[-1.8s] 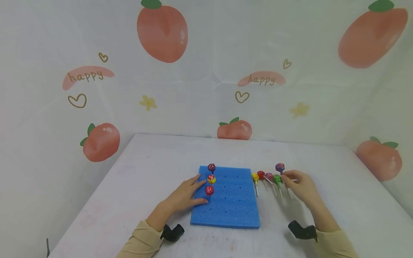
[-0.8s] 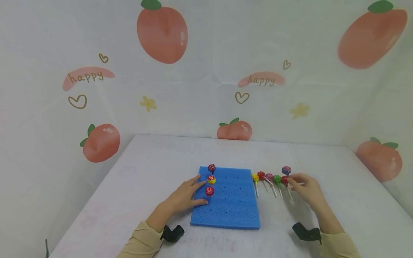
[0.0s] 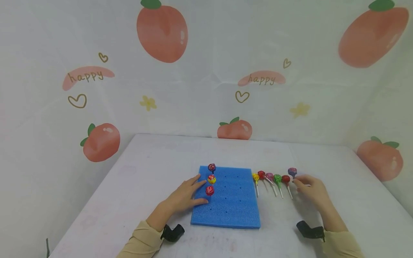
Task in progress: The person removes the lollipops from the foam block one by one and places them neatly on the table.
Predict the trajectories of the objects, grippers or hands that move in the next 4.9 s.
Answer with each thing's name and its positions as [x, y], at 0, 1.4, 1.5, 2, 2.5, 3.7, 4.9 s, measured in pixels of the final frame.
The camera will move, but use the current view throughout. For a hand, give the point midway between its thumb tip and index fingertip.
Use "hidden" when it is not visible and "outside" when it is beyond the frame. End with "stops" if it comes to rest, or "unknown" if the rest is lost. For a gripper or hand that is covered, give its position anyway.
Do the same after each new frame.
right hand: [295, 181] [299, 187] [299, 188] [299, 188] [299, 188] [298, 188] [265, 180]

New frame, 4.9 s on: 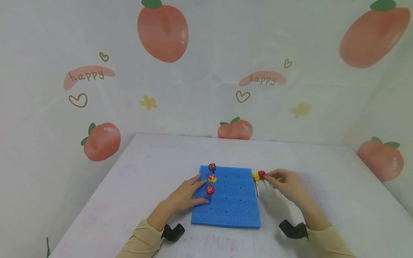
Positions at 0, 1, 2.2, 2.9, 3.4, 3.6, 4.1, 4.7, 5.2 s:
pinkish-red lollipop: [210, 190] [210, 190] [212, 191] [214, 186] [221, 183] [223, 183] [232, 181] [243, 180] [252, 179]
right hand: [265, 180] [215, 194] [207, 196] [210, 191] [216, 189] [219, 188] [228, 187] [240, 186] [249, 185]

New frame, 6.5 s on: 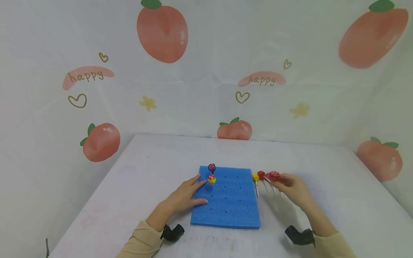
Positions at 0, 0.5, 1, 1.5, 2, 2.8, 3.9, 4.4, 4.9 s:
pinkish-red lollipop: [274, 176] [285, 174] [295, 173] [301, 175] [305, 176] [307, 178] [302, 179] stops
right hand: [271, 183] [282, 183] [292, 180] [300, 181] [305, 182] [308, 185] stops

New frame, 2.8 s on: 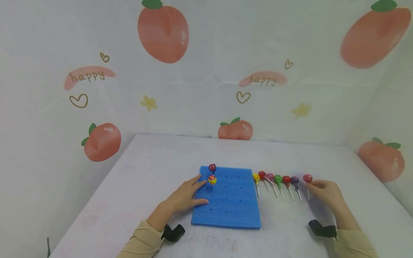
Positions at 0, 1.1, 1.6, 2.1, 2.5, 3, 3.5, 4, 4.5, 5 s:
right hand: [309, 185] [306, 188] [306, 188] [307, 187] [303, 181] [276, 177] [242, 179] [218, 184] [210, 185] [210, 186]

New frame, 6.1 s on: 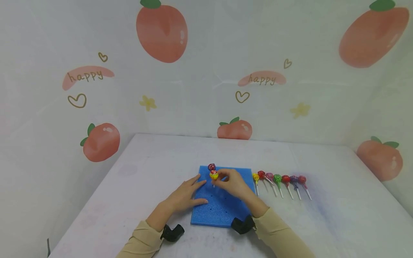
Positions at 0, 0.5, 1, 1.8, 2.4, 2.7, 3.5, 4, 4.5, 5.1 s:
yellow and pink lollipop: [214, 175] [221, 173] [231, 172] [246, 172] [255, 171] [262, 170] [279, 170] [289, 171] [298, 172] [307, 174]
right hand: [210, 182] [217, 181] [227, 180] [243, 180] [252, 179] [259, 178] [276, 179] [286, 180] [297, 180] [308, 181]

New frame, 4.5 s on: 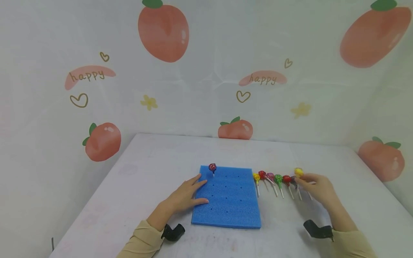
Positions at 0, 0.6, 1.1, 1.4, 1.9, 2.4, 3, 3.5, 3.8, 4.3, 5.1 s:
yellow and pink lollipop: [299, 172] [308, 174] [312, 175] [314, 176] [313, 177] [311, 178] stops
right hand: [298, 180] [309, 181] [313, 181] [315, 183] [314, 185] [314, 187] [314, 187] [315, 185] [313, 180] [285, 173] [233, 174]

